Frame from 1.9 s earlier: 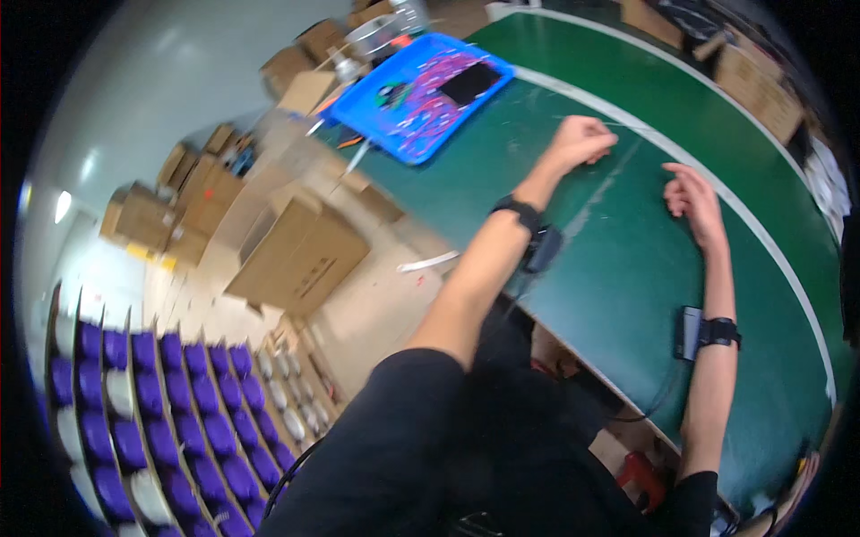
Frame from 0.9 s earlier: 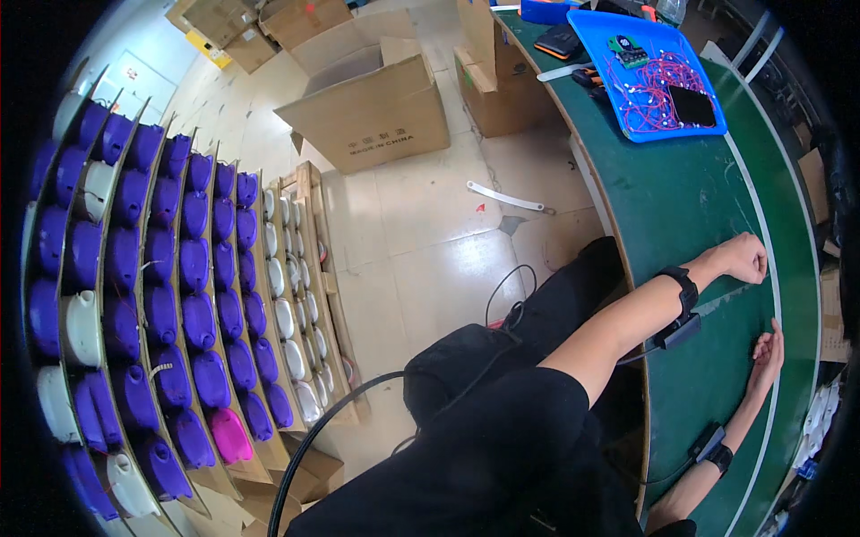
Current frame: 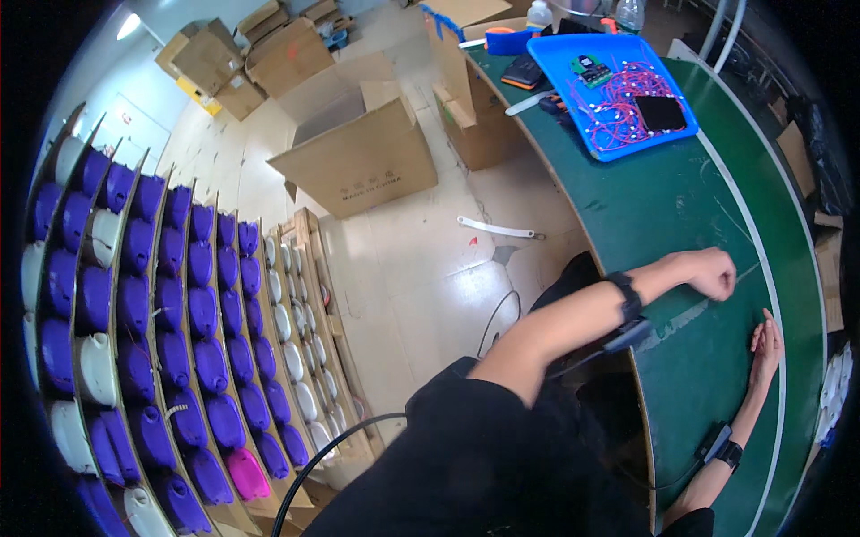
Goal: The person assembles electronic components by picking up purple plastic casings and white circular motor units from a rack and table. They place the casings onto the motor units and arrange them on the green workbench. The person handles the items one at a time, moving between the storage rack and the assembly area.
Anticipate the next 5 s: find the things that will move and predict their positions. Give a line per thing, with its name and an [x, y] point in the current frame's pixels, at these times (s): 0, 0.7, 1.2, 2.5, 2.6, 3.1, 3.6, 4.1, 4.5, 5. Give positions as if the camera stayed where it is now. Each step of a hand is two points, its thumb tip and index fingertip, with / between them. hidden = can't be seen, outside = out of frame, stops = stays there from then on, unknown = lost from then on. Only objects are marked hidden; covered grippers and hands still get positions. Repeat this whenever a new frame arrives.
left hand: [722, 294]/[723, 293] [630, 269]/[647, 256] [640, 316]/[652, 288] unknown
right hand: [769, 321]/[764, 308] [768, 328]/[767, 329] [788, 350]/[787, 343] [175, 167]/[176, 180] [95, 206]/[99, 217] unknown

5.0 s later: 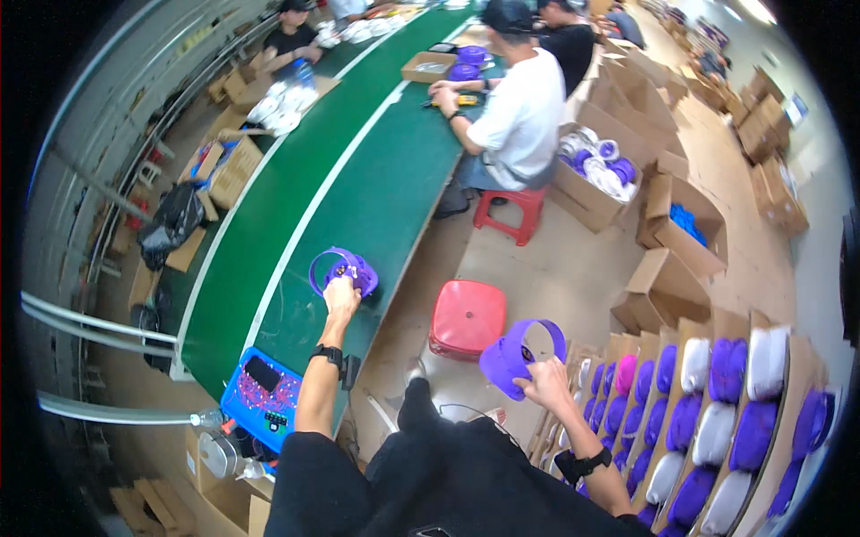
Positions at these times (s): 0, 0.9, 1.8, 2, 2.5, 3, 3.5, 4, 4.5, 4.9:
purple plastic ring casing: [336, 271] [258, 215] [258, 215] [264, 213] [287, 194] [302, 180] stops
purple round motor unit: [353, 278] [261, 154] stops
purple plastic ring casing: [537, 345] [375, 240] [377, 243] [376, 243] [374, 241] [372, 237] [340, 255] [276, 302] hidden hidden
purple round motor unit: [511, 365] [371, 246] [370, 247] [368, 247] [365, 245] [349, 263] [297, 252] [261, 228] stops
left hand: [358, 290]/[351, 287] [302, 230]/[292, 215] [283, 182]/[271, 176] [280, 210]/[283, 205] [304, 190]/[303, 180] [345, 273]/[343, 260] [286, 263]/[288, 257] [265, 299]/[272, 284] [310, 278]/[314, 271] [488, 293]/[499, 299]
right hand: [517, 380]/[527, 372] [382, 273]/[377, 267] [380, 277]/[376, 270] [379, 278]/[375, 270] [378, 276]/[374, 269] [361, 266]/[367, 265] [349, 284]/[351, 280] [288, 299]/[278, 291] [508, 348]/[511, 344] [541, 459]/[546, 445]

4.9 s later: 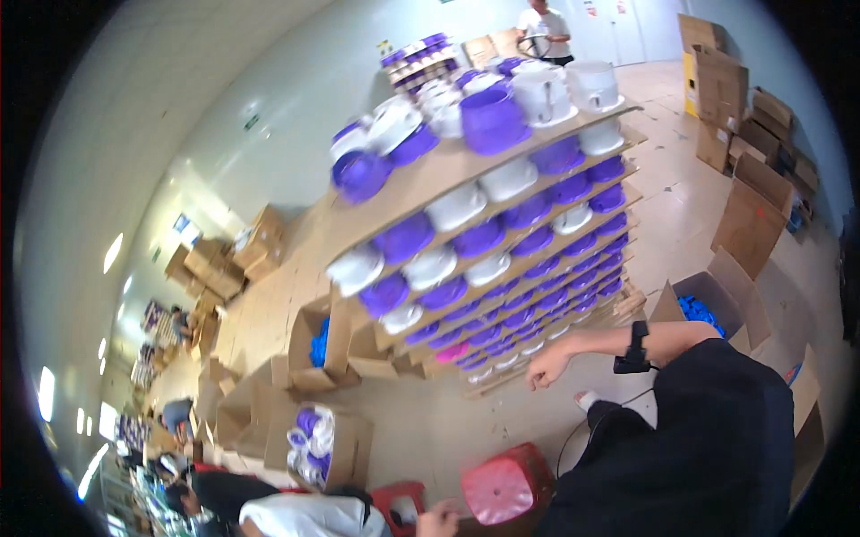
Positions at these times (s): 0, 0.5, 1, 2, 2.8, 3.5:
purple motor unit with ring casing: [493, 119] [493, 119] [495, 122] [408, 374] outside hidden
white motor unit with ring casing: [544, 97] [544, 97] [541, 95] [524, 253] outside hidden
left hand: [452, 515]/[452, 504] [434, 128]/[440, 118] [506, 119]/[493, 119] [453, 380]/[431, 387] outside [518, 464]/[512, 457]
right hand: [542, 385]/[533, 389] [536, 63]/[529, 63] [549, 97]/[553, 94] [577, 251]/[545, 237] outside [547, 323]/[545, 322]

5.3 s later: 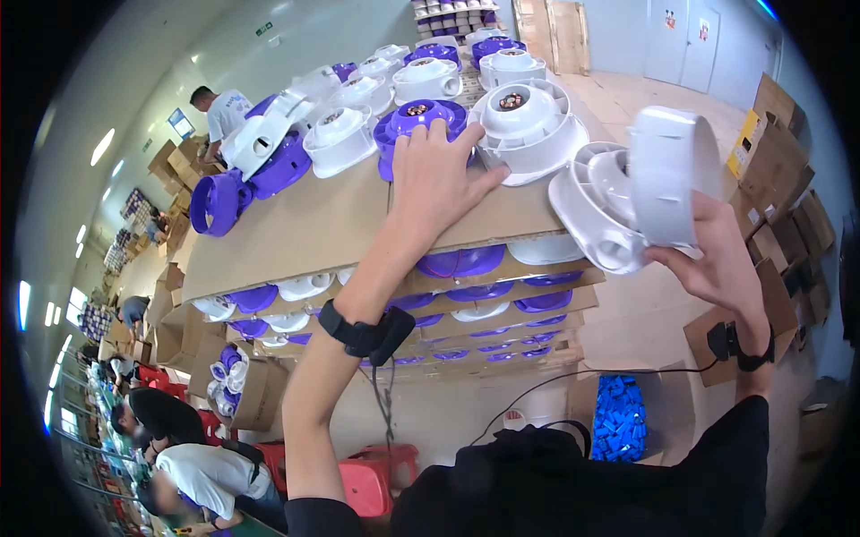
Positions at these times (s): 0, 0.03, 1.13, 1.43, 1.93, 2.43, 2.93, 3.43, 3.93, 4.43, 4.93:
white motor unit with ring casing: [632, 195] [638, 197] [386, 226] [279, 486] outside outside stops
purple round motor unit: [419, 134] [419, 138] outside outside outside outside outside hidden hidden hidden hidden
white round motor unit: [525, 129] [526, 130] outside outside outside outside outside outside hidden hidden hidden
left hand: [505, 170]/[476, 131] [504, 177]/[474, 140] outside outside outside outside outside outside [257, 501]/[260, 491] [300, 108]/[314, 90] [323, 130]/[338, 115]
right hand: [655, 243]/[656, 221] [661, 255]/[661, 232] [451, 253]/[448, 225] [306, 487]/[295, 485] outside outside [358, 503]/[362, 506] [356, 475]/[353, 476] [382, 431]/[370, 417] [461, 42]/[452, 45] [511, 91]/[507, 89]

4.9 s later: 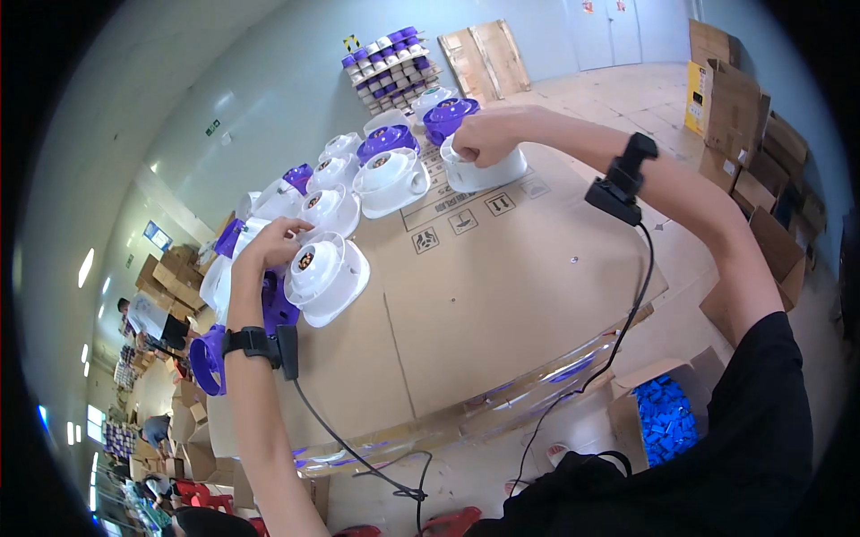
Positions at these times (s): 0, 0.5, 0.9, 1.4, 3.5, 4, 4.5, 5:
white round motor unit: [325, 275] [329, 273] [325, 274] [339, 267] outside outside outside outside
white round motor unit: [329, 212] [328, 210] [319, 216] [324, 211] outside outside outside outside
white round motor unit: [484, 162] [423, 221] [425, 220] [435, 218] hidden outside outside outside
white round motor unit: [391, 183] [391, 183] [379, 179] [380, 170] hidden outside outside outside
left hand: [300, 253]/[311, 230] [318, 246]/[321, 228] [317, 241]/[316, 235] [332, 238]/[333, 224] outside outside outside outside
right hand: [484, 164]/[479, 162] [405, 173]/[397, 169] [403, 184]/[397, 177] [416, 182]/[411, 172] unknown

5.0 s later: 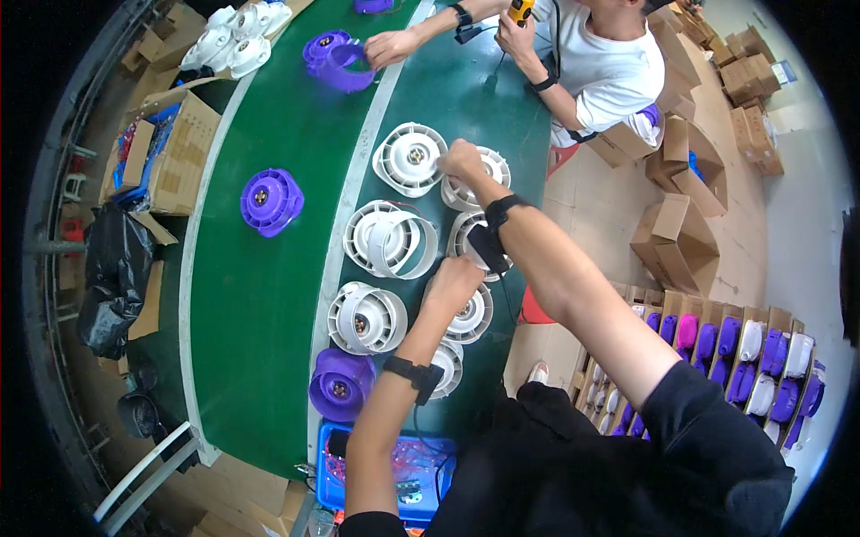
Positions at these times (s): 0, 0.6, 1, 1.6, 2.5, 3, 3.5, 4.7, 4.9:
purple motor unit with ring casing: [343, 385] [343, 385] [347, 383] [360, 407] [360, 407] [360, 407] [360, 407] [360, 407] hidden
white motor unit with ring casing: [388, 240] [388, 240] [388, 240] [388, 240] [388, 240] [380, 227] [380, 249] [356, 252] [356, 252]
white round motor unit: [438, 367] [438, 367] [438, 367] [434, 374] [434, 410] [434, 410] [434, 410] [434, 410] hidden
white round motor unit: [464, 310] [468, 316] [468, 316] [468, 331] [460, 360] stops
white round motor unit: [477, 242] [486, 242] [483, 242] [483, 242] [478, 239] [479, 239] [474, 294] stops
white round motor unit: [477, 177] [464, 175] [464, 175] [464, 175] [464, 175] [464, 175] [464, 175] [473, 218] [462, 218]
white round motor unit: [411, 158] [401, 154] [401, 154] [401, 154] [401, 154] [401, 154] [401, 154] [415, 189] [411, 190]
left hand: [467, 277]/[467, 278] [464, 278]/[468, 266] [325, 355]/[318, 345] [443, 374]/[435, 349] [322, 322]/[299, 308] [347, 222]/[340, 206] [352, 252]/[351, 221] [416, 227]/[406, 209] [423, 227]/[417, 214]
right hand: [443, 163]/[450, 161] [510, 230]/[502, 216] [516, 291]/[509, 274] [488, 332]/[469, 319] [493, 279]/[476, 259] [498, 285]/[482, 268] [504, 335]/[486, 322] [497, 276]/[488, 251] [557, 301]/[546, 288]

